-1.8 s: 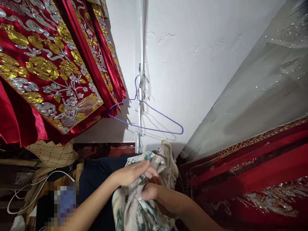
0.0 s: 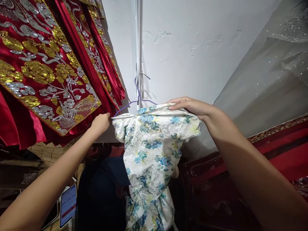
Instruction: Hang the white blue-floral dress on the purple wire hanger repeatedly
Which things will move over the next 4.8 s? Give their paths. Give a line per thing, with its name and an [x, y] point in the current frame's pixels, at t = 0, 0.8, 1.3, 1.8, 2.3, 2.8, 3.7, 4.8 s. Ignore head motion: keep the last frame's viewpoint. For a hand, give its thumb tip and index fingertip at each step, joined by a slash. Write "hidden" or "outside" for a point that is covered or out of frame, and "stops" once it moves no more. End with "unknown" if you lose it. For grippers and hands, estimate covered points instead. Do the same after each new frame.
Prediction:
white blue-floral dress: [150, 160] [150, 161] [147, 162] [147, 164] [146, 164] [145, 163] [152, 163] [138, 181]
purple wire hanger: [140, 108] [139, 109] [138, 110] [138, 110] [138, 109] [138, 109] [135, 106] [107, 149]
left hand: [109, 120]/[110, 119] [102, 128]/[106, 128] [110, 135]/[111, 133] [100, 134]/[100, 132] [96, 133]/[96, 128] [102, 118]/[104, 120] [116, 99]/[109, 110] [114, 116]/[116, 123]
right hand: [169, 109]/[162, 107] [170, 108]/[164, 105] [169, 110]/[161, 107] [169, 111]/[161, 107] [168, 111]/[161, 107] [169, 110]/[164, 107] [173, 107]/[170, 114] [142, 142]/[136, 137]

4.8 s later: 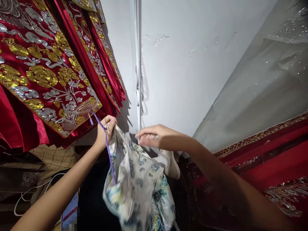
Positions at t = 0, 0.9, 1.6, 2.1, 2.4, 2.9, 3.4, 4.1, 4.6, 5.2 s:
white blue-floral dress: [140, 183] [144, 159] [140, 170] [137, 171] [142, 172] [139, 173] [140, 166] [143, 169] [142, 169] [143, 173]
purple wire hanger: [108, 151] [149, 107] [138, 122] stops
left hand: [115, 118]/[117, 125] [106, 152]/[119, 146] [116, 171]/[122, 167] [116, 173]/[107, 166] [107, 142]/[102, 133] [143, 147]/[142, 136] [138, 177]/[134, 170] [140, 178]/[138, 184] [131, 145]/[131, 134] [108, 145]/[110, 148]
right hand: [143, 143]/[137, 138] [174, 127]/[181, 116] [166, 146]/[168, 141] [145, 154]/[149, 164] [146, 164]/[149, 179] [144, 166]/[145, 180] [138, 170]/[137, 180] [147, 140]/[145, 148] [142, 134]/[138, 140] [141, 172]/[141, 182]

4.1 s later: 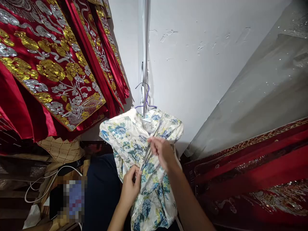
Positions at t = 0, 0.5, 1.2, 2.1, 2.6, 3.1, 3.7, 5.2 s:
white blue-floral dress: [145, 164] [145, 163] [146, 167] [149, 196] [151, 188] [158, 190] [147, 175] [154, 163]
left hand: [142, 172]/[140, 178] [135, 140]/[135, 129] [111, 140]/[113, 143] [137, 162]/[140, 165] [137, 142]/[147, 137] [135, 164]/[126, 163] [103, 156]/[109, 160] [117, 114]/[118, 116]
right hand: [150, 136]/[148, 143] [146, 129]/[142, 136] [144, 167]/[144, 176] [150, 168]/[149, 177] [175, 157]/[157, 169] [185, 172]/[184, 170] [157, 134]/[153, 131] [197, 119]/[193, 123]

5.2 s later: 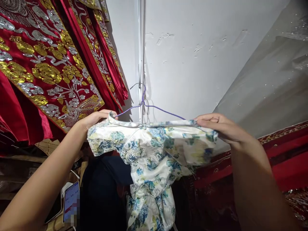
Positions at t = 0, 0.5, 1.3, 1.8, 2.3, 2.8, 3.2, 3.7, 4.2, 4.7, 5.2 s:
white blue-floral dress: [150, 167] [150, 164] [151, 159] [148, 180] [134, 159] [138, 160] [143, 167] [136, 167] [142, 166] [140, 166] [141, 169]
purple wire hanger: [144, 116] [145, 114] [145, 111] [117, 154] [123, 114] [125, 113] [139, 121] stops

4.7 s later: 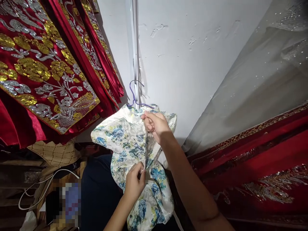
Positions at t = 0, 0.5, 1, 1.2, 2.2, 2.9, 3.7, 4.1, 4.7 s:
white blue-floral dress: [140, 160] [141, 163] [135, 161] [141, 162] [145, 184] [145, 185] [142, 174] [143, 171] [144, 164]
purple wire hanger: [136, 109] [136, 109] [136, 109] [136, 109] [136, 109] [136, 109] [136, 109] [140, 118] [138, 113]
left hand: [145, 170]/[143, 176] [130, 131]/[132, 124] unknown
right hand: [144, 111]/[143, 120] [137, 129]/[135, 140] [140, 157]/[142, 168] [144, 172]/[146, 185] [150, 164]/[135, 159] [149, 177]/[152, 176] [154, 129]/[157, 132] [151, 136]/[147, 138] [173, 120]/[170, 115]

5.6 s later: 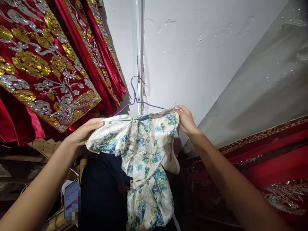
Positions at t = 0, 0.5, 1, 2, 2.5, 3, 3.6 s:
white blue-floral dress: [145, 164] [144, 162] [144, 161] [123, 190] [142, 157] [136, 165] [134, 163]
purple wire hanger: [137, 112] [136, 110] [136, 109] [119, 146] [144, 112] [141, 117] [141, 117]

